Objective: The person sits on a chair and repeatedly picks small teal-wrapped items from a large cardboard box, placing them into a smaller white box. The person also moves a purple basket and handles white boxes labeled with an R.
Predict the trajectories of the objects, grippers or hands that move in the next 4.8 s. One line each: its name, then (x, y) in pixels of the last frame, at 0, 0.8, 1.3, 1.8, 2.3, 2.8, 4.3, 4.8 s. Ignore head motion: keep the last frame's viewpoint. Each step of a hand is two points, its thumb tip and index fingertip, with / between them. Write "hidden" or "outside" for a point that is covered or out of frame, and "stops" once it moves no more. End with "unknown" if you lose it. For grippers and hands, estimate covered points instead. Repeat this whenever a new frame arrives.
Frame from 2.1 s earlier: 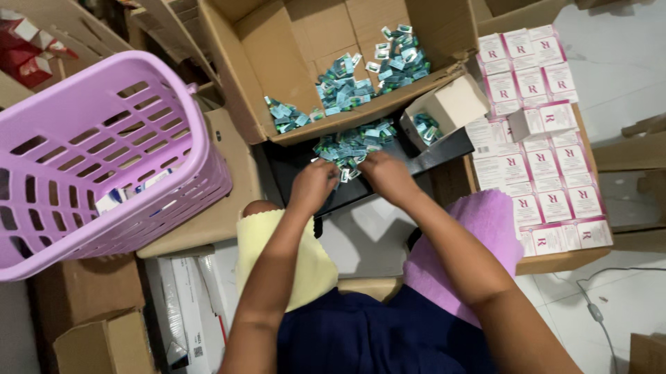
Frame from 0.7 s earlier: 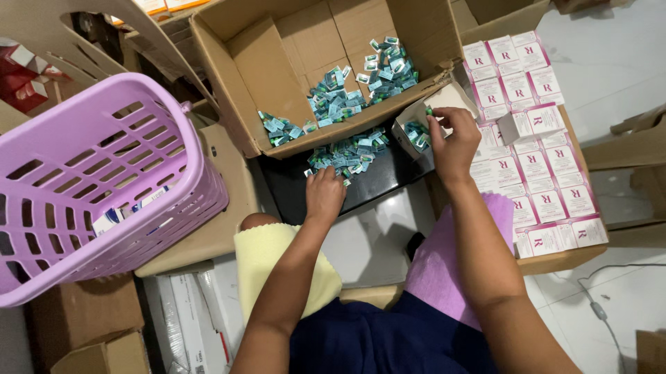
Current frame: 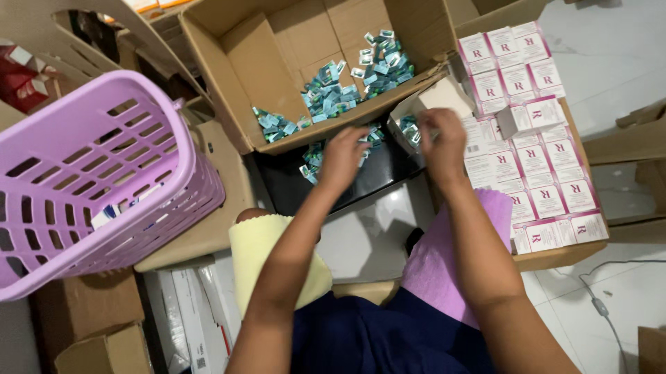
small teal packet: hidden (322, 186) (359, 163) hidden hidden hidden hidden hidden
left hand: (367, 146)/(367, 132) (313, 189)/(315, 187) (361, 173)/(356, 162) (348, 158)/(340, 152) (330, 186)/(327, 183) (321, 179)/(317, 179) (346, 172)/(344, 165) (394, 132)/(393, 113)
right hand: (420, 123)/(421, 118) (332, 197)/(330, 193) (421, 122)/(426, 116) (384, 153)/(381, 147) (347, 175)/(348, 173) (421, 124)/(420, 119) (413, 122)/(414, 117) (425, 120)/(424, 114)

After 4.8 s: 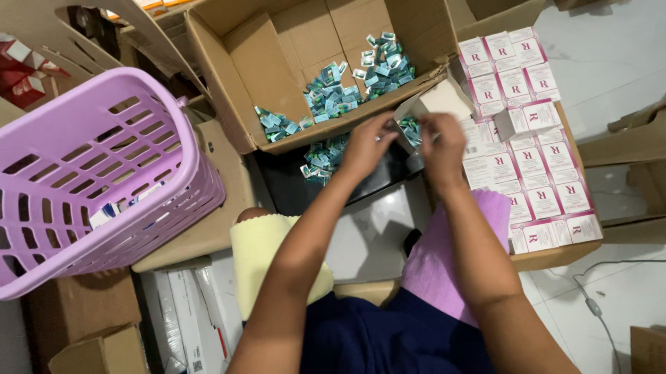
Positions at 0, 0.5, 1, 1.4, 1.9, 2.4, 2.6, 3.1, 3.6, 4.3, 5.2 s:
left hand: (393, 136)/(392, 117) (337, 185)/(334, 179) (322, 183)/(320, 179) (350, 171)/(345, 166) (342, 154)/(343, 145) (348, 174)/(348, 170) (347, 173)/(348, 172) (385, 135)/(385, 131) (346, 176)/(344, 166) (353, 170)/(348, 164) (346, 163)/(344, 164)
right hand: (424, 125)/(423, 118) (363, 167)/(364, 160) (361, 165)/(362, 161) (427, 120)/(432, 113) (401, 140)/(398, 132) (361, 172)/(359, 168) (382, 148)/(380, 146) (435, 118)/(437, 115) (362, 160)/(357, 152) (402, 120)/(402, 114) (362, 161)/(359, 157)

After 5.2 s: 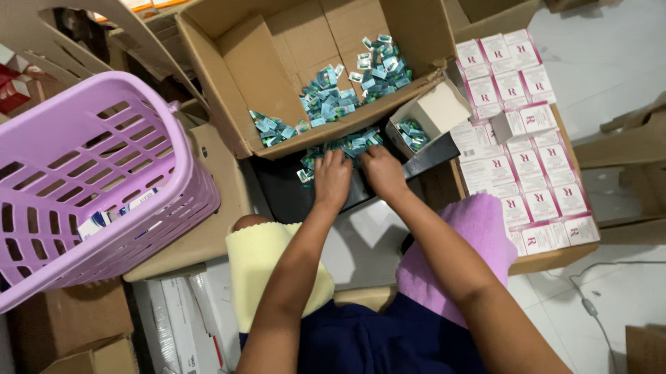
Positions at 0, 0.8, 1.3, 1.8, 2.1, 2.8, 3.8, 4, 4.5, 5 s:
small teal packet: hidden hidden hidden hidden hidden hidden (344, 164) (383, 147) hidden hidden
left hand: (349, 166)/(347, 167) (374, 149)/(372, 145) (369, 154)/(366, 149) (350, 167)/(351, 165) (343, 160)/(341, 159) (380, 151)/(383, 141) (350, 162)/(346, 160) (386, 144)/(382, 139) (336, 175)/(336, 169) (331, 180)/(334, 178)
right hand: (365, 164)/(362, 160) (433, 123)/(433, 115) (387, 148)/(387, 145) (370, 158)/(370, 154) (409, 133)/(409, 126) (410, 141)/(409, 134) (422, 132)/(428, 118) (438, 122)/(445, 112) (382, 155)/(378, 146) (367, 173)/(368, 168)

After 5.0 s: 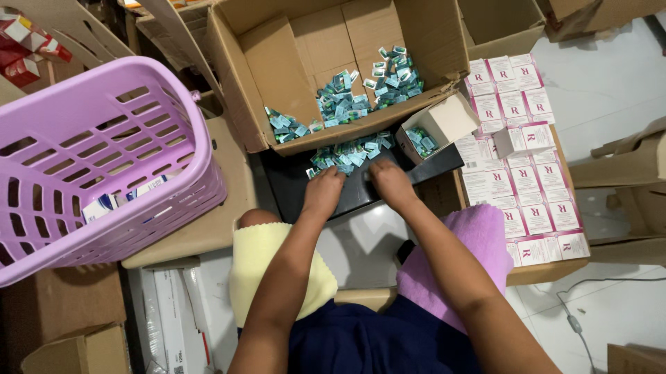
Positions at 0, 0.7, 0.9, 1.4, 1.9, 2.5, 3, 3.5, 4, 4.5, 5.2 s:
left hand: (338, 183)/(341, 182) (402, 152)/(399, 145) (395, 152)/(398, 140) (318, 196)/(320, 188) (329, 179)/(327, 174) (400, 152)/(403, 137) (322, 188)/(325, 183) (326, 181)/(328, 178) (383, 147)/(385, 137) (325, 180)/(328, 180) (365, 171)/(359, 165)
right hand: (374, 178)/(374, 174) (453, 133)/(456, 129) (443, 140)/(445, 135) (344, 182)/(343, 173) (414, 139)/(418, 130) (448, 138)/(455, 128) (372, 169)/(367, 162) (433, 137)/(437, 124) (431, 138)/(432, 128) (351, 178)/(350, 172) (445, 136)/(450, 126)

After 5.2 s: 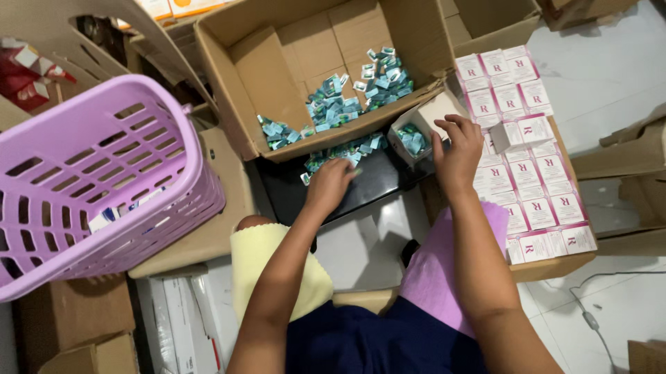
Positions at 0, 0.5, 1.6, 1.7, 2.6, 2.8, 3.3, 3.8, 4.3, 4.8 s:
small teal packet: hidden hidden hidden hidden hidden hidden hidden (314, 179) (395, 151) hidden
left hand: (357, 174)/(350, 169) (350, 163)/(354, 155) (375, 156)/(371, 151) (396, 140)/(395, 133) (334, 196)/(334, 185) (306, 184)/(306, 175) (304, 189)/(300, 181) (320, 185)/(311, 176) (397, 161)/(390, 148) (317, 176)/(321, 168)
right hand: (433, 135)/(437, 125) (418, 139)/(418, 131) (431, 135)/(431, 127) (431, 136)/(431, 127) (340, 192)/(336, 184) (377, 158)/(373, 149) (357, 171)/(353, 164) (342, 170)/(337, 165) (438, 128)/(437, 121) (359, 177)/(349, 167)

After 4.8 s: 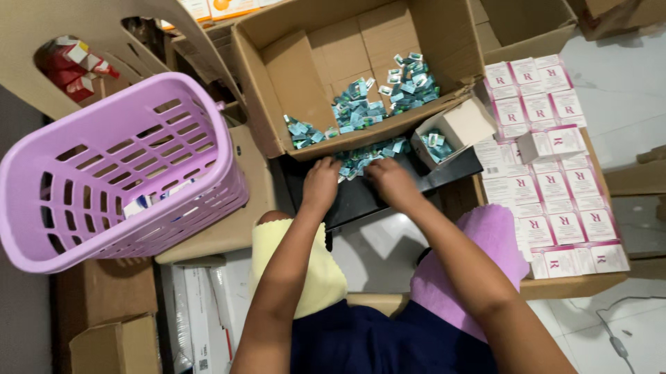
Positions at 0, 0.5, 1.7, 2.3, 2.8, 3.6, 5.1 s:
left hand: (335, 175)/(340, 167) (334, 173)/(334, 174) (341, 178)/(342, 175) (369, 161)/(367, 159) (351, 162)/(353, 156) (349, 185)/(346, 180) (345, 179)/(344, 175)
right hand: (377, 178)/(367, 168) (362, 177)/(362, 174) (359, 180)/(359, 174) (443, 144)/(445, 136) (396, 161)/(394, 155) (407, 147)/(404, 139) (438, 139)/(439, 131)

